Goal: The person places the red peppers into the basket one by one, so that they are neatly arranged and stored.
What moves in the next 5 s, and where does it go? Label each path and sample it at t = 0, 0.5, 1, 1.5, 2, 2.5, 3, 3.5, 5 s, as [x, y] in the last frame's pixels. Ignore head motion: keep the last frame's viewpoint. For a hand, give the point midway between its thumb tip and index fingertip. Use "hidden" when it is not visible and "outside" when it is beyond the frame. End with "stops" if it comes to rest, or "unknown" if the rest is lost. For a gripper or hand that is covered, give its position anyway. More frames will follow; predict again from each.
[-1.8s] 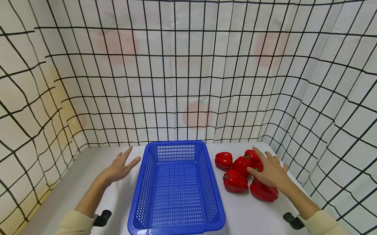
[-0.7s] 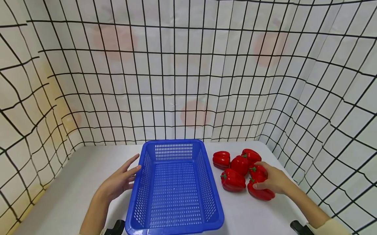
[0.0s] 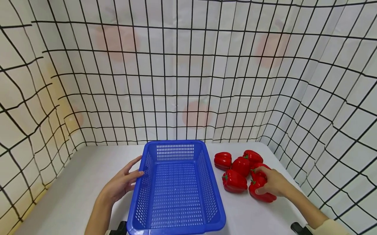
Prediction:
red bell pepper: [262, 191] [261, 190] [260, 183] [253, 166] [236, 154] [214, 144] [193, 143] [173, 143] [164, 159]
right hand: [257, 181] [258, 182] [257, 177] [253, 165] [237, 153] [218, 141] [198, 139] [179, 139] [168, 155]

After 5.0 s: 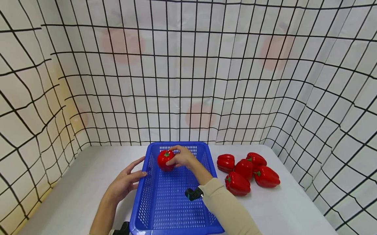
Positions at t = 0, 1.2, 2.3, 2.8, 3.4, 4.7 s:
right hand: [171, 157] [170, 159] [190, 139] [214, 144] [231, 163] [234, 180]

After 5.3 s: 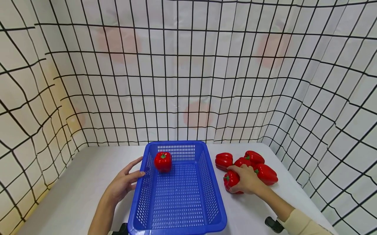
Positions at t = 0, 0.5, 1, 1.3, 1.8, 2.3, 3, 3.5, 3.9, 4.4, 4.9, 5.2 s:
red bell pepper: [234, 182] [234, 181] [232, 168] [229, 158] [219, 148] [207, 146] [195, 149] [190, 154] [189, 156] [187, 158] stops
right hand: [232, 180] [232, 178] [232, 167] [229, 155] [220, 144] [209, 141] [198, 145] [194, 151] [192, 154] [191, 155] stops

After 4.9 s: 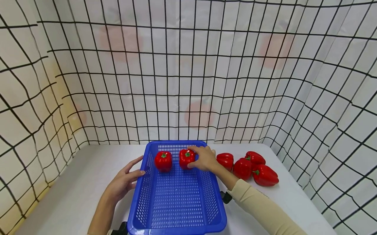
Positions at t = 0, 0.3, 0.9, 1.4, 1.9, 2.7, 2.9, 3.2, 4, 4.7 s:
right hand: [190, 156] [190, 157] [191, 157] [191, 156] [192, 153] [215, 145] [224, 144] [238, 147] [261, 166] [262, 172]

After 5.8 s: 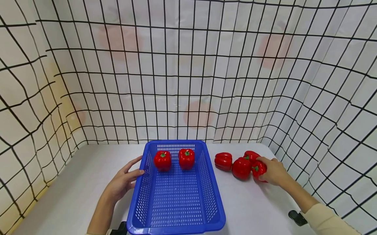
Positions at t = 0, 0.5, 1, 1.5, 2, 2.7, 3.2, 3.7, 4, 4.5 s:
long red bell pepper: [262, 171] [258, 160] [248, 151] [239, 144] [223, 140] [195, 143] [178, 152] [164, 163] [162, 167] [162, 173]
right hand: [261, 168] [258, 159] [249, 150] [240, 143] [224, 139] [197, 140] [180, 150] [168, 160] [165, 163] [164, 169]

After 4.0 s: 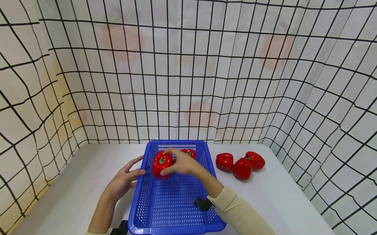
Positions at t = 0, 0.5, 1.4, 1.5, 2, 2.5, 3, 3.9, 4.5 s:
long red bell pepper: [163, 167] [163, 173] [162, 178] stops
right hand: [166, 163] [165, 169] [165, 175] [165, 175] [165, 174] [165, 174] [164, 174] [182, 162] [208, 156]

